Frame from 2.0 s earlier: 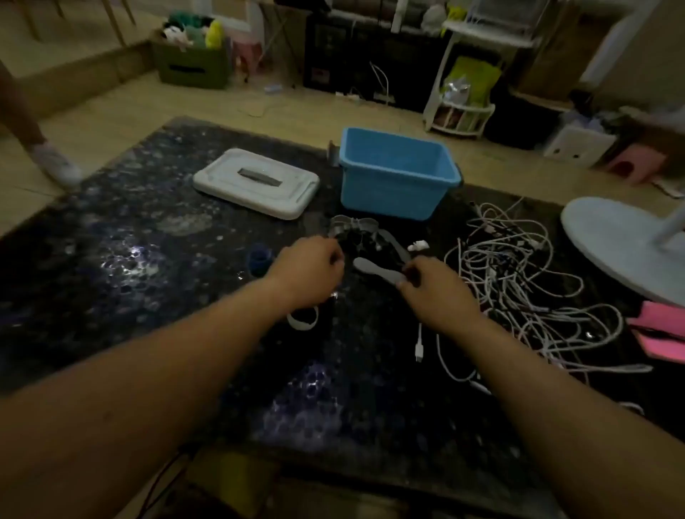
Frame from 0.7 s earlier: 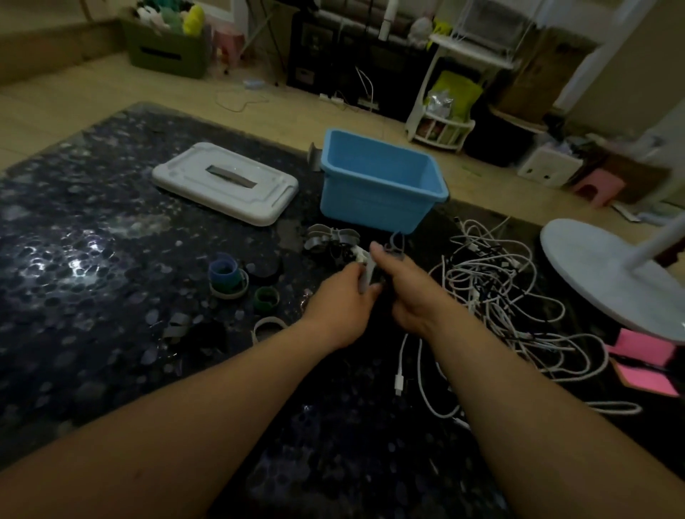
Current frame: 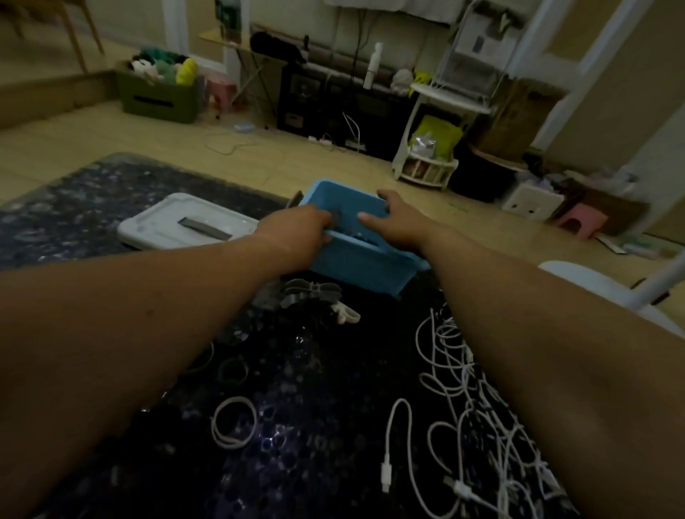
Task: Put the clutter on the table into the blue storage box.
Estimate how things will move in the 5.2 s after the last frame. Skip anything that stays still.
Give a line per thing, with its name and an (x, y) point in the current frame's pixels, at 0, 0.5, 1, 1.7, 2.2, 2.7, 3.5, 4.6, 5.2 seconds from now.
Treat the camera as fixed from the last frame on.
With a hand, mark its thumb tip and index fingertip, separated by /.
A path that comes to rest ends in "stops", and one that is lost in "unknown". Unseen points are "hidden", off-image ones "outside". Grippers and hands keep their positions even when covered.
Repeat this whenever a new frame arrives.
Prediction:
blue storage box: (362, 240) (354, 273) (355, 271) (355, 271) (355, 271) (355, 271) (355, 271) (355, 271) (361, 266)
translucent grey looped straps: (310, 291) (310, 291) (310, 335) (309, 327) (313, 317) (354, 343) (288, 353) (310, 345) (306, 213)
small white bundled cord: (345, 312) (345, 312) (344, 340) (344, 373) (351, 361) (380, 291) (361, 363) (349, 380) (347, 269)
left hand: (327, 237)/(322, 231) (319, 274)/(311, 270) (289, 361)/(292, 327) (284, 343)/(298, 343) (320, 327)/(311, 336) (368, 373)/(367, 331) (286, 295)/(289, 292) (302, 371)/(300, 352) (311, 232)/(301, 219)
right hand: (357, 219)/(377, 202) (371, 285)/(383, 296) (300, 375)/(319, 331) (340, 390)/(341, 365) (363, 338)/(359, 340) (364, 300)/(360, 303) (385, 288)/(379, 287) (343, 390)/(357, 366) (352, 299)/(361, 282)

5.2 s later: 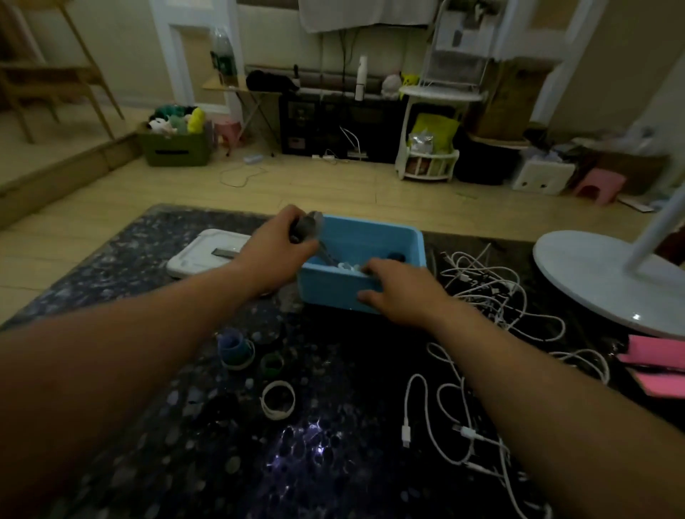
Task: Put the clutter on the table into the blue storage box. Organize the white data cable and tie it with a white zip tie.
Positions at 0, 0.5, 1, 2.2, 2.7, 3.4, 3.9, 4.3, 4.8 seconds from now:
blue storage box: (361, 262) (359, 283) stops
white data cable: (426, 412) (426, 412) (426, 412) (426, 412) (400, 391) (380, 361) (333, 338) (307, 349) (349, 382)
translucent grey looped straps: (308, 228) (362, 259) hidden hidden hidden hidden hidden hidden hidden
left hand: (315, 242)/(307, 233) (356, 271)/(364, 230) (350, 291)/(331, 297) (366, 400)/(367, 401) (367, 430)/(368, 434) (365, 384)/(377, 401) (334, 357)/(329, 381) (315, 353)/(324, 373) (377, 394)/(355, 414)
right hand: (358, 291)/(365, 276) (383, 293)/(374, 284) (377, 294)/(375, 295) (473, 395)/(457, 391) (404, 431)/(411, 424) (365, 414)/(363, 408) (359, 407)/(347, 404) (341, 412)/(353, 415) (378, 394)/(396, 385)

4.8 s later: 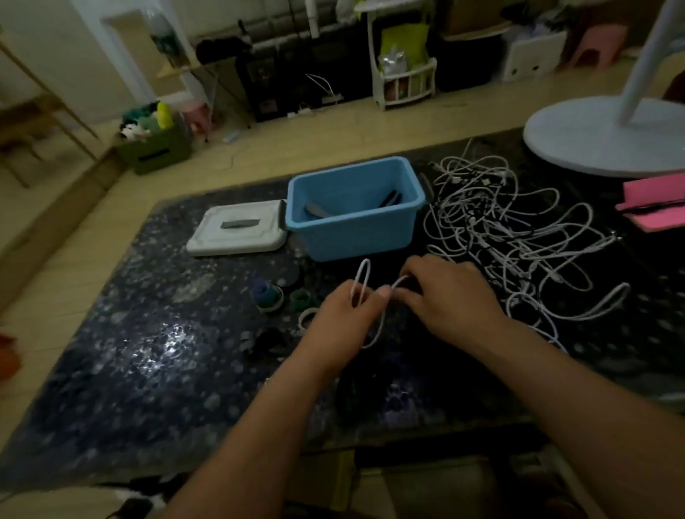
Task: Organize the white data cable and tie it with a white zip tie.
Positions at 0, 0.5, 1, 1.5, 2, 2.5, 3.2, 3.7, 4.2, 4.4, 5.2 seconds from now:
white data cable: (365, 289) (352, 265) (356, 254) (354, 262) (344, 258) (401, 300) (377, 280) (394, 251) (316, 246) (360, 262) (460, 279)
left hand: (388, 288)/(375, 310) (355, 271)/(365, 289) (372, 272)/(382, 281) (374, 265)/(388, 285) (354, 270)/(366, 279) (412, 300)/(422, 315) (402, 275)/(399, 294) (409, 266)/(431, 274) (331, 257)/(345, 269) (364, 269)/(378, 286) (474, 280)/(491, 277)
right hand: (391, 290)/(405, 281) (422, 268)/(429, 272) (402, 265)/(419, 282) (381, 302)/(390, 305) (434, 290)/(463, 302) (420, 279)/(428, 291) (452, 251)/(468, 272) (432, 296)/(434, 287) (488, 263)/(506, 277) (473, 256)/(486, 270) (479, 265)/(475, 282)

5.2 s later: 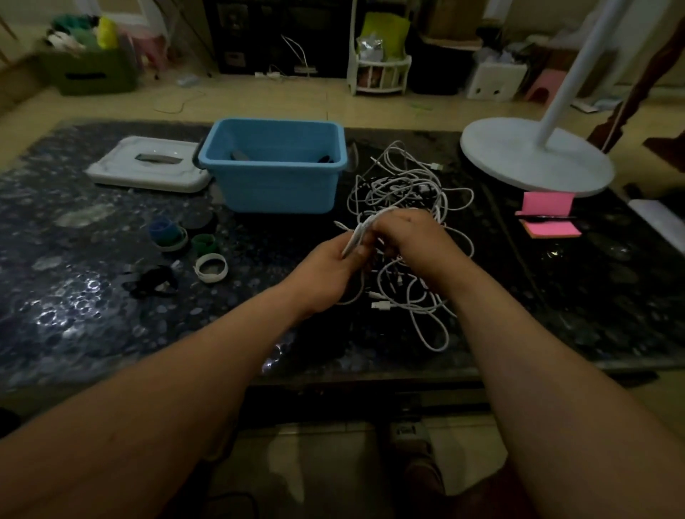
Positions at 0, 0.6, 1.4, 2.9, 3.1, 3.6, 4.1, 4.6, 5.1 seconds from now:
white data cable: (358, 241) (339, 229) (324, 228) (275, 179) (323, 202) (349, 241) (342, 244) (325, 209) (328, 239)
left hand: (368, 243)/(383, 242) (355, 235)/(353, 246) (349, 206)/(341, 233) (289, 170)/(288, 193) (332, 205)/(329, 233) (370, 229)/(386, 248) (358, 244)/(368, 241) (341, 210)/(336, 231) (356, 210)/(360, 230)
right hand: (373, 227)/(366, 242) (394, 242)/(413, 259) (358, 245)/(367, 266) (374, 250)/(389, 263) (378, 239)/(391, 251) (368, 208)/(378, 211) (374, 226)/(378, 231) (388, 235)/(400, 248) (348, 242)/(344, 240)

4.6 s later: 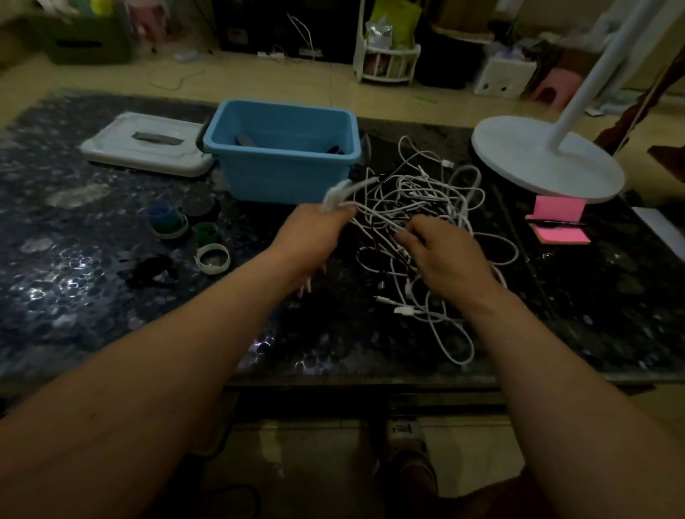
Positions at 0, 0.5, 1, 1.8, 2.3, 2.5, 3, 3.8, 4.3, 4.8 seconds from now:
white data cable: (336, 203) (339, 235) (304, 199) (353, 248) (337, 234) (328, 236) (335, 231) (368, 227) (368, 220) (371, 227)
left hand: (354, 205)/(347, 227) (370, 207)/(372, 228) (319, 182)/(317, 192) (382, 235)/(387, 254) (354, 245)/(358, 232) (349, 239)/(349, 237) (370, 213)/(364, 226) (383, 260)/(390, 262) (376, 237)/(380, 262) (368, 247)/(353, 275)
right hand: (400, 234)/(413, 248) (360, 240)/(356, 237) (381, 253)/(395, 268) (387, 229)/(386, 241) (403, 237)/(415, 253) (406, 232)/(411, 245) (351, 248)/(363, 260) (348, 217)/(350, 224) (366, 188)/(367, 186) (395, 153)/(381, 194)

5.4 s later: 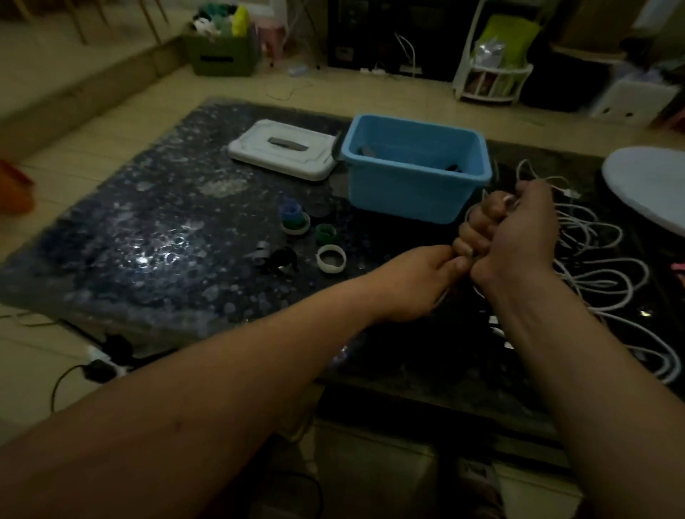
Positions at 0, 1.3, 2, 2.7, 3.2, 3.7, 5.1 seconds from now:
white data cable: (476, 241) (255, 171) (405, 212) (386, 204) (421, 219) (422, 214) (417, 205)
white cable tie strap: (331, 258) (326, 258) (400, 264) (410, 260) (396, 229) (399, 230) (405, 222)
left hand: (464, 259)/(453, 281) (270, 166)/(279, 203) (404, 238)/(413, 235) (394, 232)/(396, 236) (407, 254)/(419, 262) (395, 223)/(417, 242) (390, 204)/(399, 227)
right hand: (513, 188)/(503, 215) (327, 266)/(338, 267) (405, 247)/(403, 231) (404, 242)/(400, 256) (404, 234)/(393, 249) (403, 224)/(401, 258) (412, 229)/(403, 239)

